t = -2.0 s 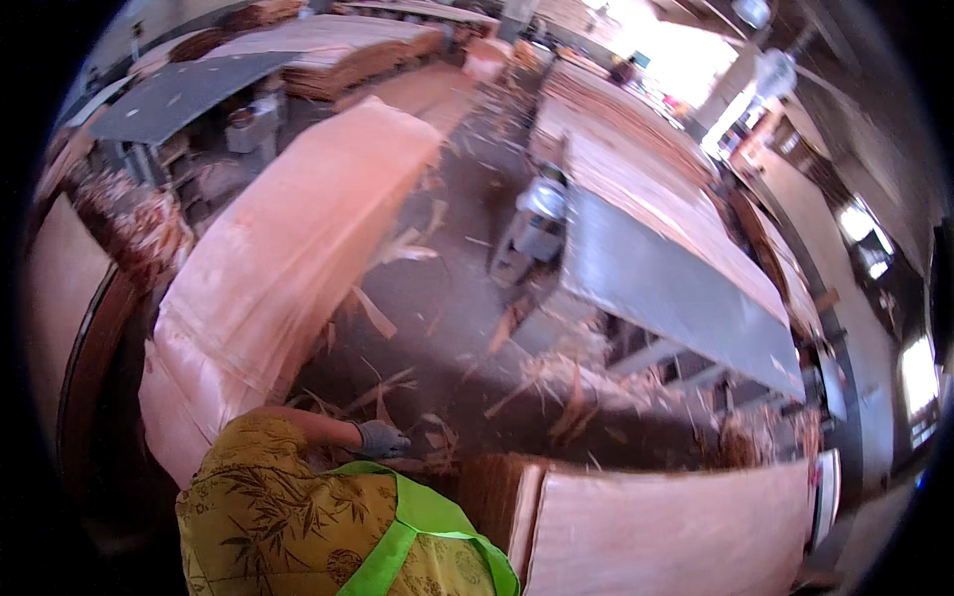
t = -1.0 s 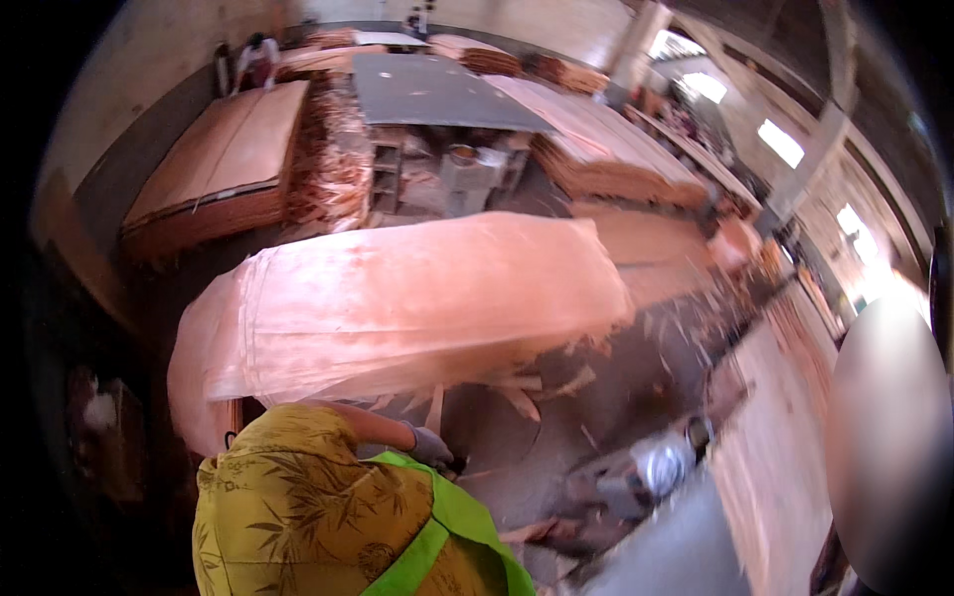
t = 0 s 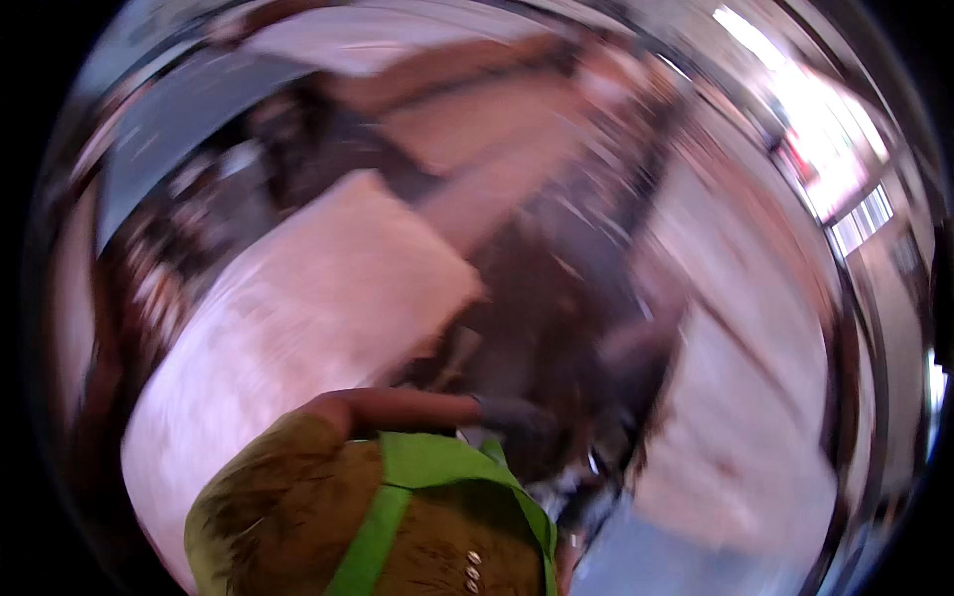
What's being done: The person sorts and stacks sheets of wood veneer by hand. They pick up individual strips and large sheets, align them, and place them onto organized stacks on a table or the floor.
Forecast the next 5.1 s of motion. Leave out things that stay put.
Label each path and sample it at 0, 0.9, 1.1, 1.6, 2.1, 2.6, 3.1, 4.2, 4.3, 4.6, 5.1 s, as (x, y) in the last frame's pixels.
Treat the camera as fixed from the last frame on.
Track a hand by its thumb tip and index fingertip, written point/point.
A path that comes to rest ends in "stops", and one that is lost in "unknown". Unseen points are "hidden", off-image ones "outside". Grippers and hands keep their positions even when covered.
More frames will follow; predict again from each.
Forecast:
long bamboo stick: hidden (723, 365) (732, 363) (749, 362) (768, 370) hidden hidden (680, 359) (685, 357) (722, 319) (719, 360)
large wood veneer sheet: hidden hidden (740, 399) (734, 411) (781, 346) (789, 331) (769, 345) (746, 357) (749, 353) (761, 310) (743, 337)
small dark knife: hidden (670, 421) hidden hidden hidden (735, 313) (697, 314) (713, 362) (716, 359) (742, 328) (737, 368)
left hand: (537, 430)/(552, 432) (595, 288)/(588, 287) (623, 292)/(616, 290) (683, 308)/(675, 311) (693, 327)/(685, 330) (674, 337)/(669, 339) (665, 355)/(657, 354) (670, 360)/(657, 370) (673, 355)/(660, 366) (688, 297)/(684, 307) (673, 302)/(673, 309)
right hand: (551, 427)/(544, 427) (663, 422)/(684, 427) (676, 441)/(686, 445) (648, 478)/(642, 468) (781, 374)/(781, 376) (729, 289)/(731, 293) (696, 302)/(697, 304) (719, 359)/(710, 355) (720, 355)/(712, 354) (747, 322)/(742, 326) (743, 364)/(732, 373)

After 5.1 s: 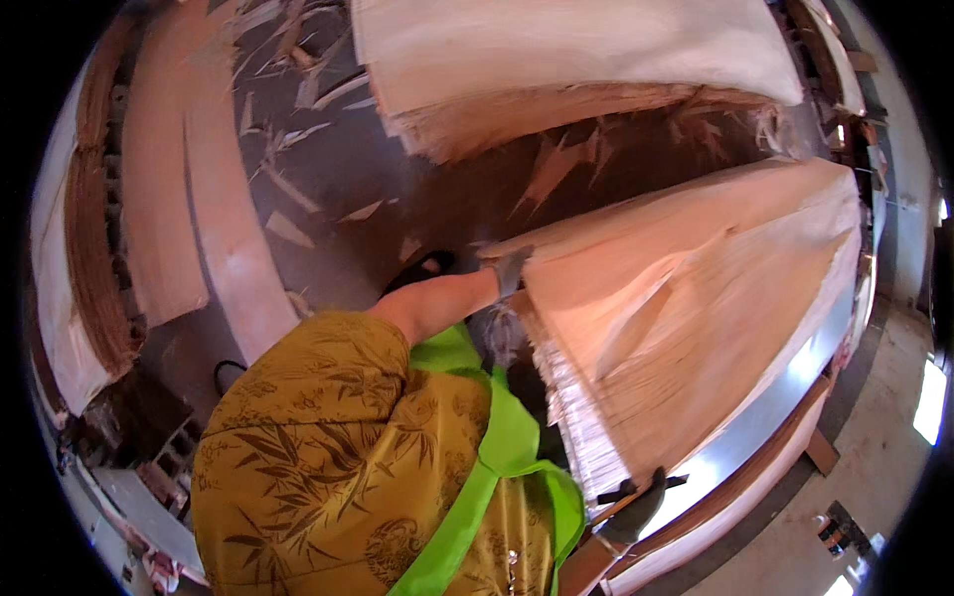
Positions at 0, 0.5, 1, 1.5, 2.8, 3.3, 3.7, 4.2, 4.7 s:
long bamboo stick: (614, 508) (591, 515) (590, 555) hidden hidden hidden hidden (588, 531) (601, 532)
large wood veneer sheet: (686, 305) (717, 295) (764, 353) (748, 467) (706, 448) (697, 448) (702, 440) (708, 454) (710, 458)
small dark knife: (650, 487) (654, 494) (648, 548) (607, 566) (639, 540) (628, 533) (619, 528) hidden hidden
left hand: (534, 247)/(544, 254) (579, 195)/(569, 185) (638, 236)/(652, 191) (601, 513)/(641, 461) (615, 405)/(610, 390) (604, 391)/(598, 397) (604, 390)/(605, 368) (594, 429)/(599, 417) (596, 415)/(599, 404)
right hand: (660, 475)/(652, 467) (654, 470)/(647, 476) (654, 527)/(654, 524) (607, 556)/(614, 557) (641, 531)/(637, 533) (633, 529)/(625, 525) (627, 525)/(618, 517) (559, 541)/(552, 547) (581, 536)/(573, 539)

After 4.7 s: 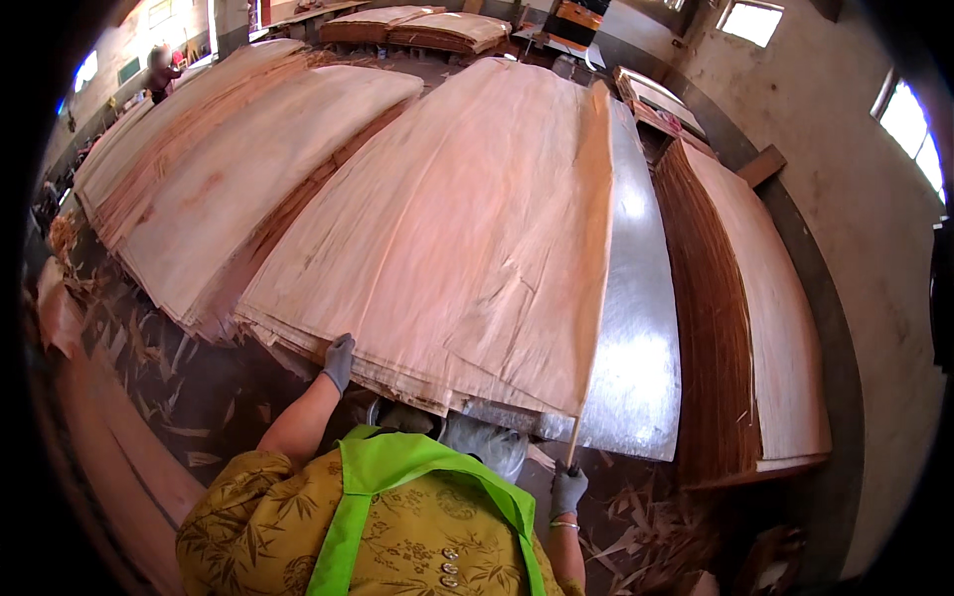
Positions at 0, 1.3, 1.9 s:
long bamboo stick: (575, 432) (618, 369) (621, 416)
large wood veneer sheet: (484, 246) (546, 291) (537, 302)
right hand: (559, 460)/(559, 472) (570, 522)/(573, 538) (554, 585)/outside

